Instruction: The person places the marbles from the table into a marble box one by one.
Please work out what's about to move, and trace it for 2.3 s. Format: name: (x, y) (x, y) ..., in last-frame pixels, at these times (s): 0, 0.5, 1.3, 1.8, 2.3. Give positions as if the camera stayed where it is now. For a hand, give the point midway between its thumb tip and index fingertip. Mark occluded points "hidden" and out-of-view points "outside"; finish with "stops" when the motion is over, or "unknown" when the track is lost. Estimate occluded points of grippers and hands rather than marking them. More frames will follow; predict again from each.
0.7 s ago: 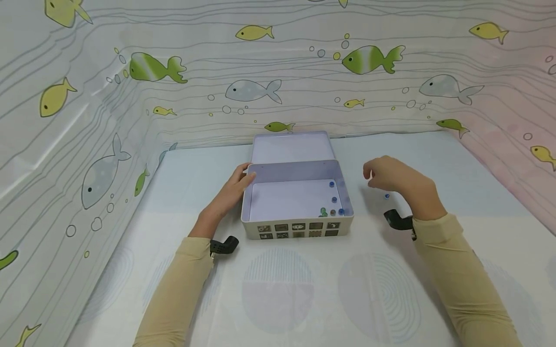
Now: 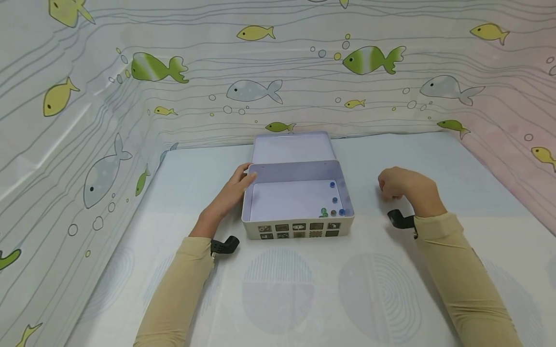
blue glass marble: hidden hidden (343, 174) (323, 192) (320, 201)
right hand: (383, 196) (378, 190) (337, 179) (316, 197) (315, 207)

